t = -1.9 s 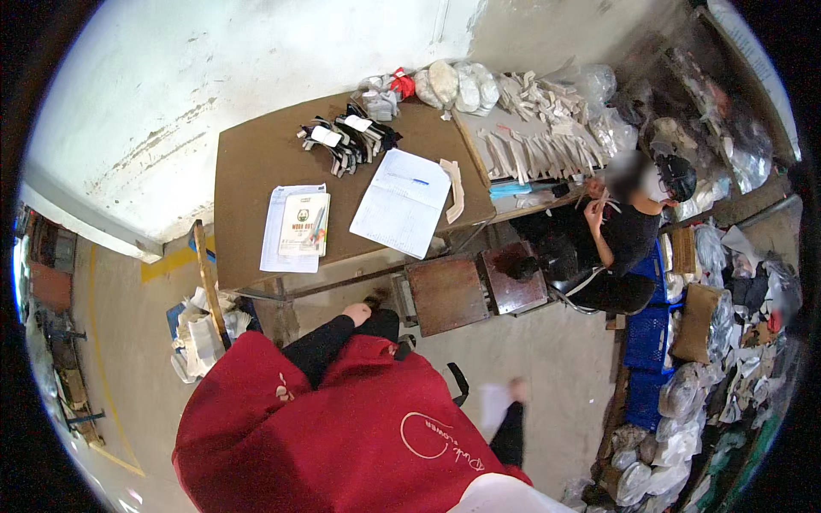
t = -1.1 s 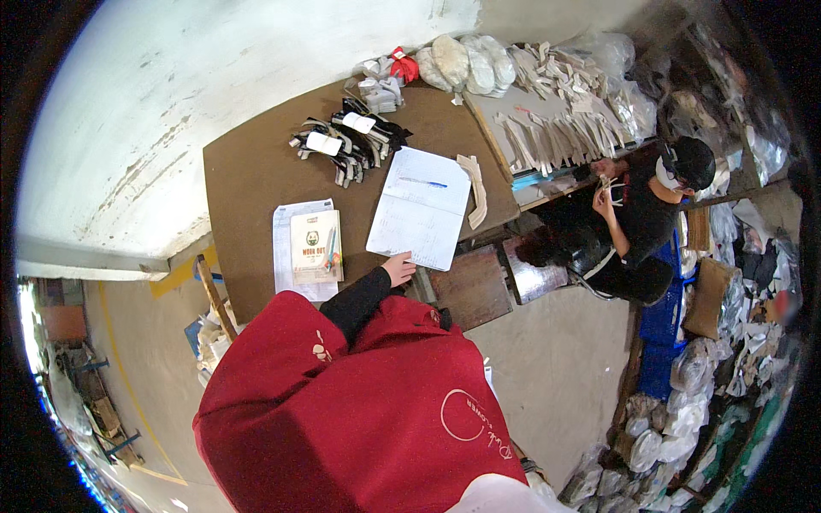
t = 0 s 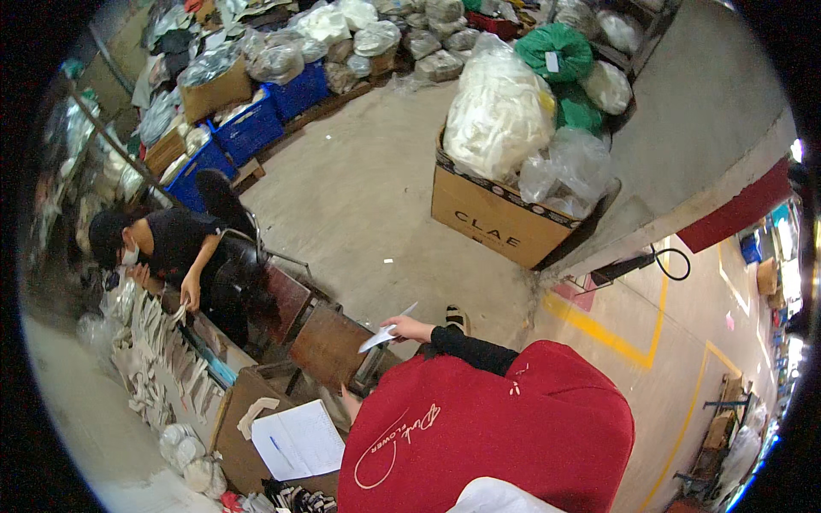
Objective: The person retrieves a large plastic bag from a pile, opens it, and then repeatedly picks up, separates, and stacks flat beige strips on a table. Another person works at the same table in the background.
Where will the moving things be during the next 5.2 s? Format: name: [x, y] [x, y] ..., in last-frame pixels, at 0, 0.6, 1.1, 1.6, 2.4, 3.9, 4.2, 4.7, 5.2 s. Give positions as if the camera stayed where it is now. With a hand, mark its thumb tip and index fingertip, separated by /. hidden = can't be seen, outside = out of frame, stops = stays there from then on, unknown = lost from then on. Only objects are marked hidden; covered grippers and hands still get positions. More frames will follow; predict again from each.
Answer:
printed white paper sheet: [384, 333] [472, 259] [397, 239] [412, 211] hidden [437, 178] [425, 155] [426, 153] [429, 166]
round clear plastic bag of white pieces: [607, 87] [607, 87] [607, 87] [607, 87] [607, 87] [592, 137] [593, 183] [569, 166] [553, 179]
left hand: [353, 385]/[336, 378] [448, 277]/[450, 273] [390, 251]/[381, 252] [415, 216]/[412, 220] unknown
right hand: [390, 332]/[380, 326] [476, 263]/[468, 263] [499, 210]/[496, 211] [477, 161]/[479, 178] [558, 123]/[555, 124] [557, 136]/[560, 130] [607, 182]/[620, 198] [545, 128]/[548, 126] [575, 212]/[589, 211]

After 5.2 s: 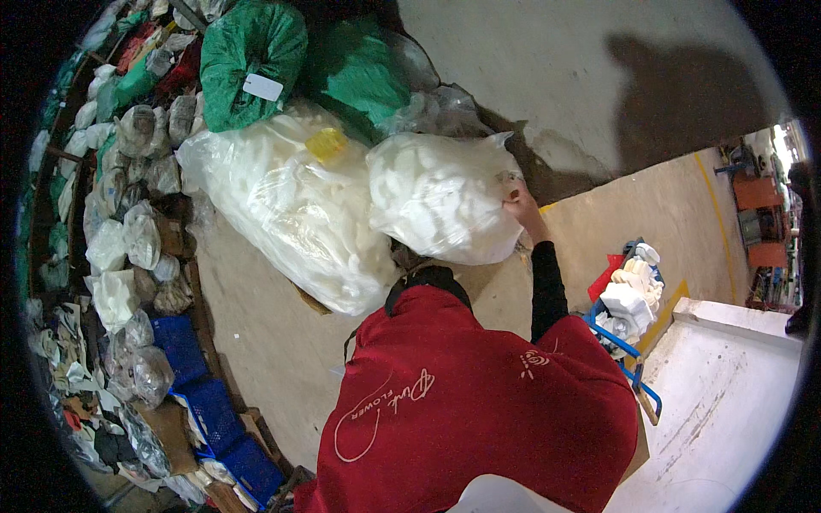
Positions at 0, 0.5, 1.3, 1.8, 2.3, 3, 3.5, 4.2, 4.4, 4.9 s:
printed white paper sheet: [343, 322] [359, 322] [235, 390] [278, 230] [293, 219] [290, 229] [289, 229] [259, 247] [221, 323] [328, 378]
round clear plastic bag of white pieces: [446, 196] [436, 201] [315, 279] [326, 284] [328, 279] [328, 277] [329, 275] [323, 258] [323, 265] [313, 75]
left hand: [369, 339]/[367, 343] [379, 336]/[376, 340] [294, 392]/[263, 395] [334, 283]/[306, 279] [322, 274]/[310, 269] [322, 280]/[306, 273] [320, 279]/[310, 276] [314, 291]/[293, 286] [278, 355]/[262, 347] [340, 374]/[335, 376]
right hand: [504, 201]/[511, 177] [468, 174]/[478, 179] [288, 212]/[295, 204] [277, 203]/[280, 213] [339, 253]/[318, 232] [338, 256]/[325, 243] [339, 256]/[326, 245] [335, 260]/[328, 256] [337, 258]/[329, 255] [516, 10]/[503, 6]

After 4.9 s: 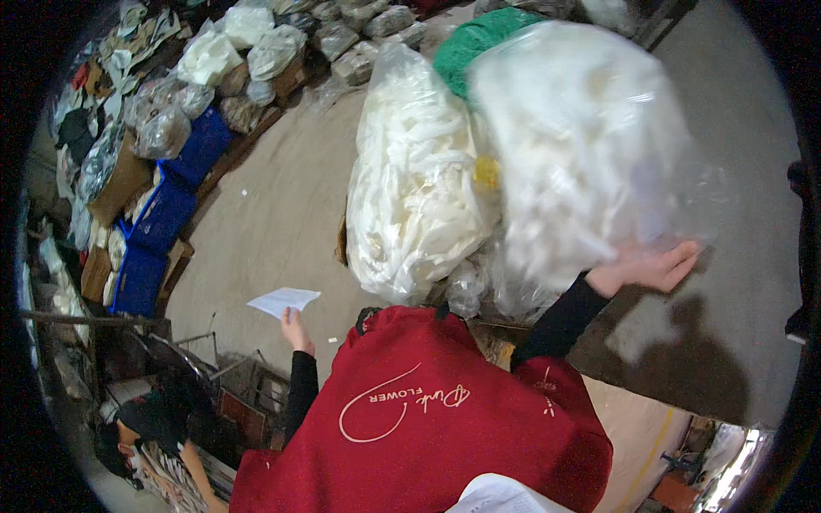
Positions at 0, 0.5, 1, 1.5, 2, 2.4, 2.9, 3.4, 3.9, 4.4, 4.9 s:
printed white paper sheet: [283, 301] [334, 321] [331, 339] [332, 350] [334, 362] [343, 362] [330, 364] [219, 279] [186, 236] [247, 269] [241, 310]
round clear plastic bag of white pieces: [580, 147] [602, 138] [602, 138] [602, 138] [602, 138] [602, 138] [602, 138] [602, 138] [602, 138] hidden hidden
left hand: [296, 309]/[289, 306] [345, 337]/[337, 333] [346, 352]/[342, 349] [343, 359]/[341, 358] [351, 367]/[349, 368] [354, 375]/[354, 378] [343, 369]/[341, 368] [239, 322]/[213, 313] [193, 310]/[174, 304] [220, 338]/[210, 328] [237, 381]/[236, 367]
right hand: [685, 240]/[681, 230] [517, 197]/[521, 183] [461, 199]/[457, 179] [292, 467]/outside outside [408, 476]/[350, 489] [310, 456]/[290, 451] [286, 239]/[287, 240] [250, 211]/[258, 210] [288, 211]/[267, 203] [267, 273]/[260, 271]

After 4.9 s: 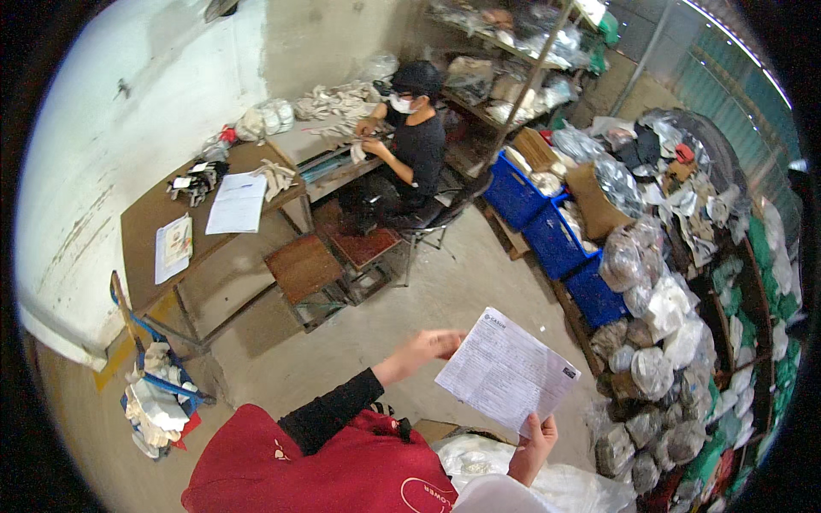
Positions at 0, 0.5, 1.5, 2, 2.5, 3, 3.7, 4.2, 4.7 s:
printed white paper sheet: [508, 372] [451, 349] [488, 381] [476, 363] [480, 383] [457, 381] [380, 331] [269, 269] [189, 244]
left hand: [458, 341]/[466, 342] [413, 348]/[407, 352] [449, 358]/[441, 356] [433, 346]/[425, 346] [448, 383]/[455, 361] [425, 394]/[426, 375] [356, 340]/[354, 328] [255, 287]/[248, 278] [188, 259]/[182, 261]
right hand: [531, 414]/[532, 405] [480, 395]/[477, 391] [490, 431]/[507, 419] [479, 415]/[488, 405] [495, 419]/[493, 417] [471, 416]/[474, 411] [406, 351]/[409, 347] [324, 283]/[333, 267] [267, 226]/[256, 211]

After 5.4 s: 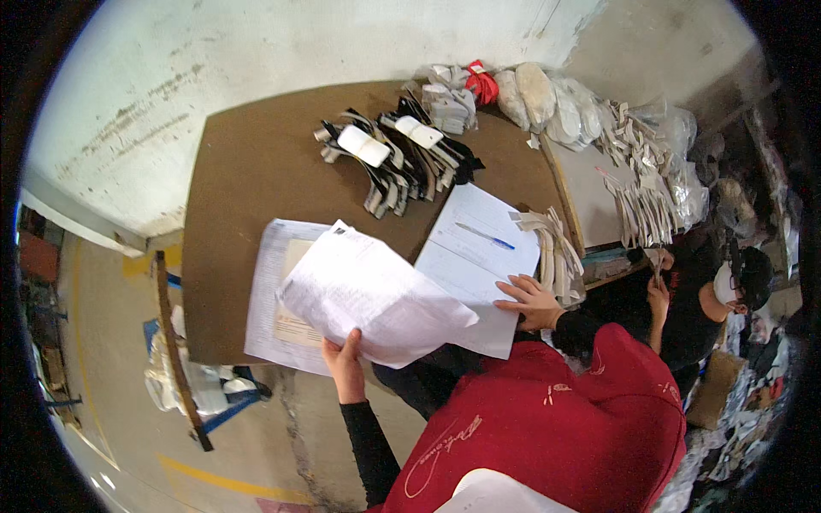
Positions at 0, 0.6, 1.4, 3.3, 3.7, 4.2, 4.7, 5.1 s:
printed white paper sheet: [369, 295] [380, 272] [471, 278] [480, 275] stops
yellow rubber band: hidden hidden hidden hidden hidden hidden [570, 226] [560, 246]
left hand: [356, 332]/[338, 318] [363, 313]/[341, 303] [446, 293]/[427, 282] [553, 283]/[551, 268] [550, 280]/[550, 265] [542, 281]/[545, 268] [574, 233]/[568, 223] [550, 249]/[548, 245]
right hand: [517, 326]/[496, 303] [510, 326]/[502, 306] [553, 291]/[558, 285] [594, 250]/[596, 242] [619, 182]/[620, 178] [608, 164]/[609, 166] [575, 229]/[574, 226] [571, 243]/[568, 248]

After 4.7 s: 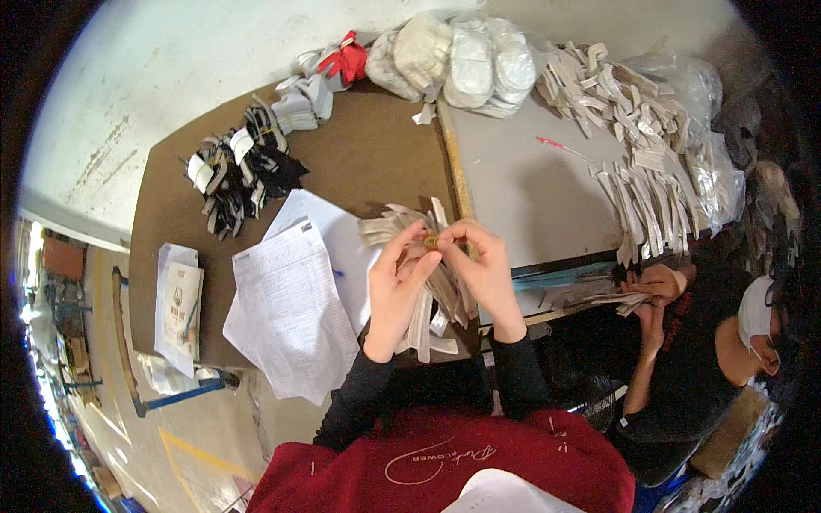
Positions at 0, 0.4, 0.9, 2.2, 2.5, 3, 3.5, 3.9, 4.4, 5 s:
yellow rubber band: [431, 240] [423, 270] [422, 279] hidden hidden hidden hidden hidden hidden hidden
bunch of flat beige strips: [621, 215] [621, 215] [621, 215] [617, 200] [614, 202] [595, 214] [549, 207] [552, 199] [402, 279] [394, 300]
left hand: [431, 253]/[425, 235] [407, 274]/[407, 268] [410, 289]/[416, 291] [403, 288]/[408, 287] [401, 289]/[407, 288] [401, 290]/[408, 288] [402, 292]/[409, 290] [407, 289]/[411, 282] [409, 286]/[415, 264] [386, 296]/[402, 277]
right hand: [443, 244]/[445, 239] [437, 267]/[435, 273] [420, 281]/[413, 274] [615, 205]/[628, 201] [606, 207]/[618, 201] [590, 214]/[603, 209] [547, 221]/[559, 209] [540, 219]/[550, 227] [421, 304]/[415, 270] [446, 303]/[432, 269]

